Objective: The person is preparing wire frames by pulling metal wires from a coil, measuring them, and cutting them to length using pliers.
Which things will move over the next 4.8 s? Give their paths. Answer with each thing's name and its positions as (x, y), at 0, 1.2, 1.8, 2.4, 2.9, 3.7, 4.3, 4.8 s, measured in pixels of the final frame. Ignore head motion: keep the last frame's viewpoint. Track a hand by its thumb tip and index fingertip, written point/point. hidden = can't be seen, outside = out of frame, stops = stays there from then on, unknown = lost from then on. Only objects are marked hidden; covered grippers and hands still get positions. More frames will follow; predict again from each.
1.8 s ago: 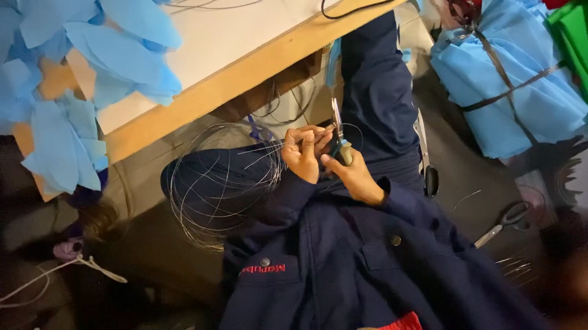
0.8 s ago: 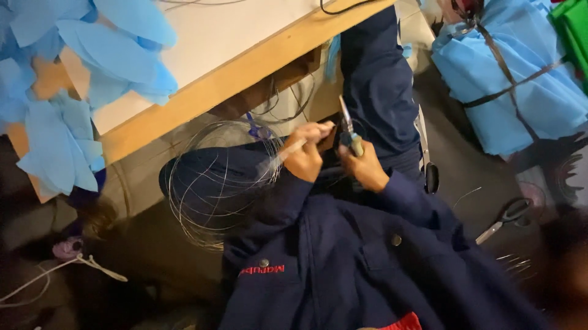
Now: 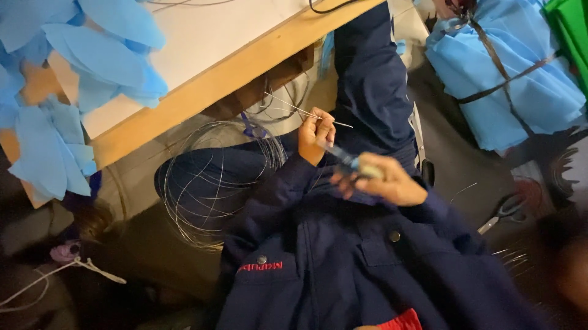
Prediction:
blue-handled needle-nose pliers: (349, 163) (361, 128) stops
coil of thin metal wire: (224, 183) (212, 186) (211, 183) (208, 189) (206, 187) (210, 189) (202, 194) (201, 194)
straight length of wire: (315, 116) hidden hidden hidden (326, 93) (345, 74) (339, 68) (311, 94)
short wire piece: (299, 109) (289, 81) outside hidden hidden hidden hidden hidden
left hand: (328, 117)/(331, 121) (330, 127)/(338, 132) (322, 120)/(325, 139) (308, 110)/(308, 131) (319, 123)/(321, 130) (324, 117)/(326, 132) (320, 103)/(323, 106) (307, 94)/(306, 91)
right hand: (354, 184)/(349, 178) (308, 94)/(306, 94) outside (290, 144)/(290, 134) (317, 104)/(322, 111) (332, 81)/(336, 95) (323, 83)/(326, 92) (321, 101)/(314, 93)

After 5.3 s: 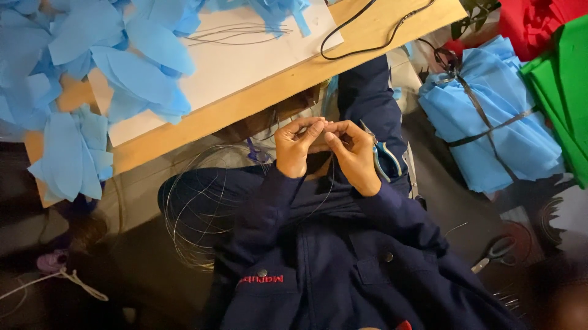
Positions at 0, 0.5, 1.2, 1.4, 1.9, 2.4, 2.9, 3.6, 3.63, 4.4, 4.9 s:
straight length of wire: (328, 124) (327, 126) (304, 123) (293, 124) (284, 119) (279, 129) (279, 133) (244, 114) (245, 113) (292, 155) (286, 162)
left hand: (321, 121)/(321, 119) (320, 125)/(320, 122) (300, 115)/(302, 119) (277, 110)/(282, 117) (266, 108)/(269, 115) (301, 134)/(301, 139) (299, 138)/(296, 144) (256, 110)/(262, 112) (258, 110)/(264, 111) (303, 151)/(305, 153) (293, 157)/(297, 159)
right hand: (326, 134)/(324, 127) (322, 134)/(321, 131) (310, 147)/(315, 134) (311, 153)/(312, 145) (314, 148)/(313, 140) (312, 146)/(309, 140) (309, 155)/(309, 148) (318, 145)/(311, 135) (321, 142)/(314, 133) (354, 162)/(360, 150) (372, 162)/(382, 156)

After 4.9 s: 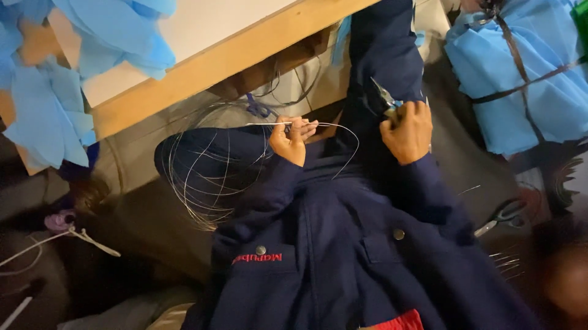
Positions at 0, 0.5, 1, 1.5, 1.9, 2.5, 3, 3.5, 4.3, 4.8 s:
blue-handled needle-nose pliers: (393, 106) (338, 159) (335, 154) (328, 155) (330, 150) (327, 136) (329, 136) (335, 138) stops
straight length of wire: (288, 123) (273, 124) (271, 124) (267, 125) (267, 125) (272, 132) (274, 134) (278, 140) (282, 146) (283, 144)
left hand: (295, 118)/(300, 120) (282, 119)/(287, 121) (279, 120)/(284, 120) (273, 120)/(278, 119) (275, 120)/(279, 120) (282, 125)/(286, 126) (284, 127)/(286, 128) (291, 132)/(293, 133) (292, 137)/(294, 138) (298, 134)/(303, 136)
right hand: (387, 124)/(400, 117) (345, 187)/(342, 179) (344, 180)/(336, 165) (340, 187)/(330, 172) (340, 183)/(327, 165) (323, 169)/(321, 155) (324, 167)/(323, 154) (324, 159)/(335, 151) (322, 164)/(325, 154) (329, 158)/(334, 161)

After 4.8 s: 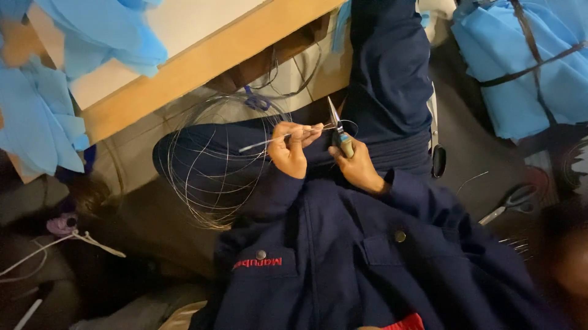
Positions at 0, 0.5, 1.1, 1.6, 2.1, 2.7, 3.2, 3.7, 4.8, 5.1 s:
blue-handled needle-nose pliers: (341, 133) (348, 139) (357, 159) (411, 91) (395, 98) stops
coil of thin metal wire: (227, 161) (221, 157) (226, 161) (226, 160) (222, 160) (225, 157) (221, 153) (220, 154) (218, 156) (215, 157)
straight length of wire: (282, 138) (293, 106) (334, 116) (335, 121) (333, 130) (322, 108) hidden hidden (304, 97) (338, 69)
short wire piece: hidden hidden (329, 109) (330, 107) (336, 107) (319, 23) outside hidden hidden hidden
left hand: (298, 127)/(303, 129) (311, 100)/(312, 110) (352, 120)/(352, 125) (346, 119)/(348, 123) (354, 129)/(354, 130) (338, 118)/(343, 119) (325, 115)/(337, 111) (318, 111)/(330, 107) (326, 112)/(326, 115) (326, 105)/(325, 118)
right hand: (331, 149)/(336, 153) (336, 160)/(338, 157) (370, 193)/(348, 178) (396, 115)/(404, 113) (369, 111)/(364, 105) (329, 33)/(330, 35) outside unknown

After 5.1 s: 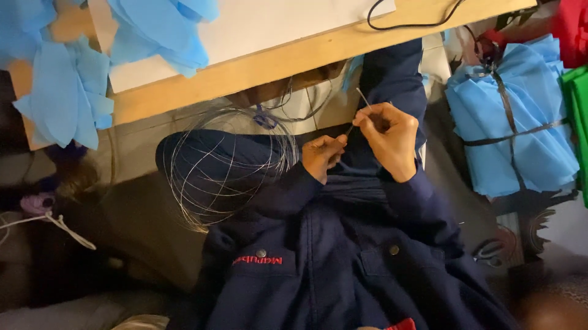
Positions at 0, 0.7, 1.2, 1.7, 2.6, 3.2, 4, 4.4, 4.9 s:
coil of thin metal wire: (234, 168) (234, 167) (234, 167) (233, 166) (249, 171) stops
straight length of wire: (368, 107) (376, 99) (380, 97) (375, 92) (346, 105) (341, 114) stops
left hand: (343, 137)/(340, 149) (344, 135)/(336, 149) (343, 132)/(337, 148) (346, 126)/(340, 129) (338, 109)/(339, 102) (339, 111)/(337, 106) (340, 113)/(337, 111) stops
right hand: (363, 118)/(357, 119) (366, 104)/(366, 112) (368, 102)/(364, 113) (362, 96)/(361, 105) (346, 121)/(347, 115) (336, 124)/(337, 120) stops

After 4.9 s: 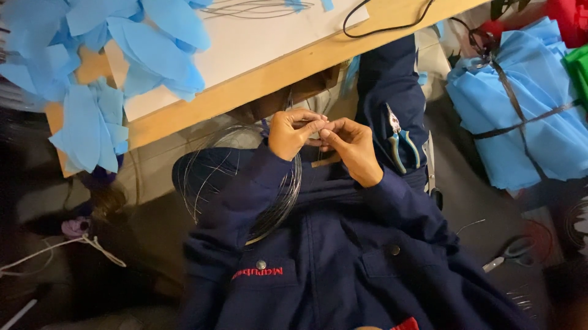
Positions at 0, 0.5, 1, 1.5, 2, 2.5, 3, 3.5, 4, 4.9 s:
coil of thin metal wire: (242, 185) (241, 186) (241, 186) (241, 186) (241, 185) (238, 186) (234, 185) (234, 186) (231, 188) (220, 181)
straight length of wire: (324, 122) (324, 122) (323, 122) (323, 122) (311, 117) (245, 88) (284, 120) (290, 131) (279, 143) (76, 206)
left hand: (323, 121)/(321, 120) (323, 120)/(320, 120) (322, 121)/(320, 121) (322, 120)/(320, 121) (309, 114)/(309, 117) (237, 78)/(232, 83) (278, 116)/(274, 120) (285, 127)/(284, 129) (305, 145)/(298, 150) (100, 179)/(84, 189)
right hand: (322, 132)/(324, 132) (322, 131)/(322, 133) (318, 133)/(320, 135) (320, 132)/(321, 134) (310, 137)/(313, 132) (281, 132)/(284, 121) (312, 146)/(312, 143) (316, 155)/(317, 154) (305, 157)/(308, 154) (241, 197)/(239, 197)

